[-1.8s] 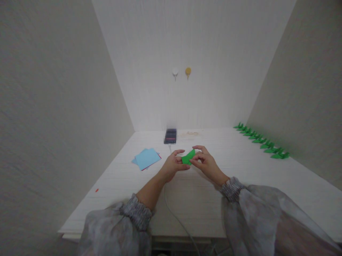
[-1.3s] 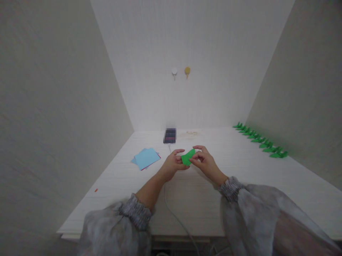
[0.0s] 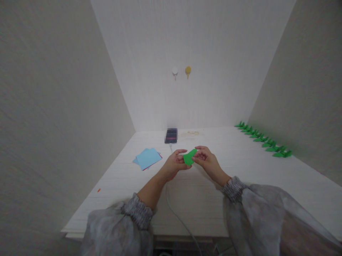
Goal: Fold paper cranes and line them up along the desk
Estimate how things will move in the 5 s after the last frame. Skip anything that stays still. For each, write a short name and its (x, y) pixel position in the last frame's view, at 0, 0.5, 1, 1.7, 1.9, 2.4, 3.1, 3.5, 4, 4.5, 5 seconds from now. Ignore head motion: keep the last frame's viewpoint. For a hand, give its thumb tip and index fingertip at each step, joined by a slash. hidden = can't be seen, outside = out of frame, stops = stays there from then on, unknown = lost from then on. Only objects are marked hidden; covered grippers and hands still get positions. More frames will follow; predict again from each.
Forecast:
left hand: (191, 167)/(187, 152) (191, 165)/(188, 155) (191, 163)/(185, 153) (192, 164)/(185, 154) (192, 166)/(185, 154) (192, 165)/(186, 153) (191, 167)/(185, 155) (192, 164)/(184, 155) (190, 164)/(183, 154) (190, 159)/(184, 153) (192, 164)/(184, 153)
right hand: (193, 158)/(195, 157) (194, 157)/(197, 153) (196, 153)/(196, 148) (191, 158)/(195, 165) (192, 158)/(196, 165) (193, 157)/(198, 164) (196, 155)/(200, 162) (194, 156)/(199, 163) (195, 155)/(200, 162) (193, 156)/(198, 164) (192, 157)/(196, 165)

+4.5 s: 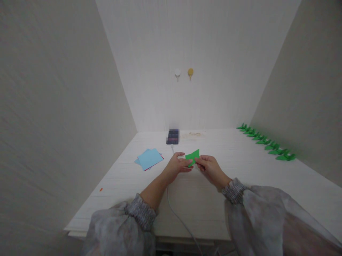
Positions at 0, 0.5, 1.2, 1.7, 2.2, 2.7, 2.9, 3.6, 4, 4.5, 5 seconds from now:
green origami paper: (192, 156) (191, 157) (189, 157) (188, 158) (196, 152) (191, 161) (192, 161) (193, 164) (193, 164) (194, 166) (193, 163)
left hand: (192, 160)/(185, 154) (193, 165)/(185, 154) (192, 165)/(183, 156) (193, 165)/(184, 156) (190, 163)/(183, 155) (193, 165)/(188, 159) (191, 164)/(189, 161) (187, 155)/(187, 158) (186, 155)/(188, 158) (187, 156)/(186, 160) (184, 152)/(185, 158)
right hand: (195, 157)/(200, 166) (194, 158)/(198, 166) (192, 160)/(194, 167) (192, 161)/(195, 167) (200, 152)/(202, 160) (197, 156)/(197, 149) (192, 162)/(191, 161) (192, 159)/(187, 156) (193, 159)/(188, 156) (192, 160)/(187, 161) (190, 163)/(188, 160)

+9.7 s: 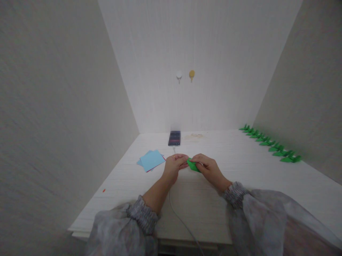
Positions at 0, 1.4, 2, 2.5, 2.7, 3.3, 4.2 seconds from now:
left hand: (188, 157)/(187, 157) (191, 159)/(190, 160) (189, 157)/(187, 159) (184, 155)/(182, 157) (187, 157)/(185, 159) (190, 159)/(188, 161) (189, 159)/(186, 164)

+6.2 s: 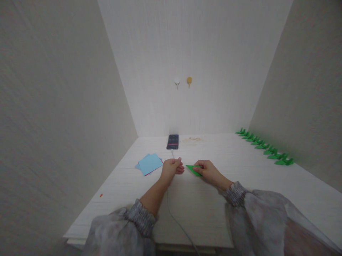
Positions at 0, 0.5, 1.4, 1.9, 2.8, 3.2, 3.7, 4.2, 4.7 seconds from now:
green origami paper: (194, 170) (193, 167) (191, 171) (187, 166) (188, 170) (188, 170) (188, 171) (188, 167) (193, 170)
left hand: (183, 157)/(183, 165) (189, 163)/(186, 167) (193, 167)/(192, 165) (187, 164)/(188, 162) (189, 163)/(192, 166) (188, 161)/(192, 168) (190, 165)/(193, 170) (193, 174)/(196, 169) (197, 181)/(199, 170)
right hand: (193, 168)/(195, 172) (192, 166)/(193, 166) (194, 167)/(192, 165) (192, 174)/(191, 170) (193, 171)/(190, 174) (193, 171)/(191, 175) (192, 173)/(192, 174) (193, 169)/(197, 174) (195, 171)/(194, 168)

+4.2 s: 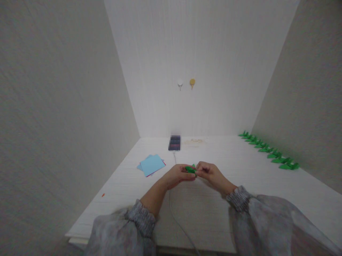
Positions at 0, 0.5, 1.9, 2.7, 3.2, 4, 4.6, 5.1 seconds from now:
green origami paper: (191, 170) (195, 173) stops
left hand: (195, 177)/(198, 171) (200, 184)/(202, 173) (199, 181)/(203, 170) (198, 174)/(201, 170) (197, 175)/(199, 171) (196, 175)/(199, 171) (195, 175)/(199, 170) (197, 170)/(198, 173)
right hand: (195, 172)/(199, 176) (197, 173)/(196, 171) (199, 172)/(193, 169) (198, 170)/(195, 170) (199, 167)/(195, 169) (200, 162)/(197, 163) (198, 165)/(196, 168) (199, 165)/(197, 168)

